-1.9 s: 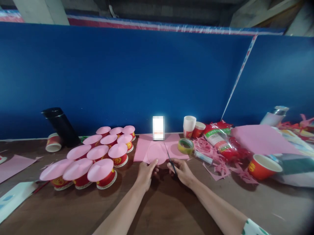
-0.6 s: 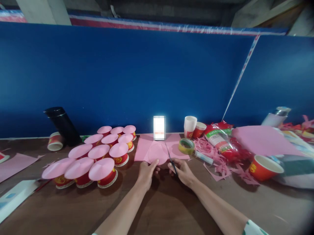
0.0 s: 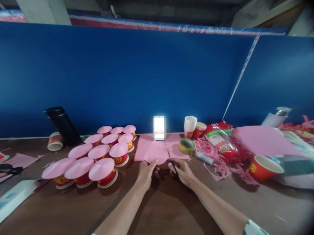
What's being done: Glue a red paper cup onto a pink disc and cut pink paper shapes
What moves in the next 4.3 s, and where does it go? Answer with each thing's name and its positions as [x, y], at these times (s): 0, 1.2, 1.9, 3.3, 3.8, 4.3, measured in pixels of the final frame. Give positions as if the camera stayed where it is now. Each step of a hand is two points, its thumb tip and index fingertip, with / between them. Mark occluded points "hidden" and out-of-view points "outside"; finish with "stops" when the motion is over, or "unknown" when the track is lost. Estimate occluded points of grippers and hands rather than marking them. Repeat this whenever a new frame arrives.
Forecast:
right hand: [169, 165]/[166, 163] [170, 160]/[168, 159] [172, 159]/[169, 158] [174, 158]/[171, 158] [173, 159]/[170, 158] [170, 163]/[168, 160]

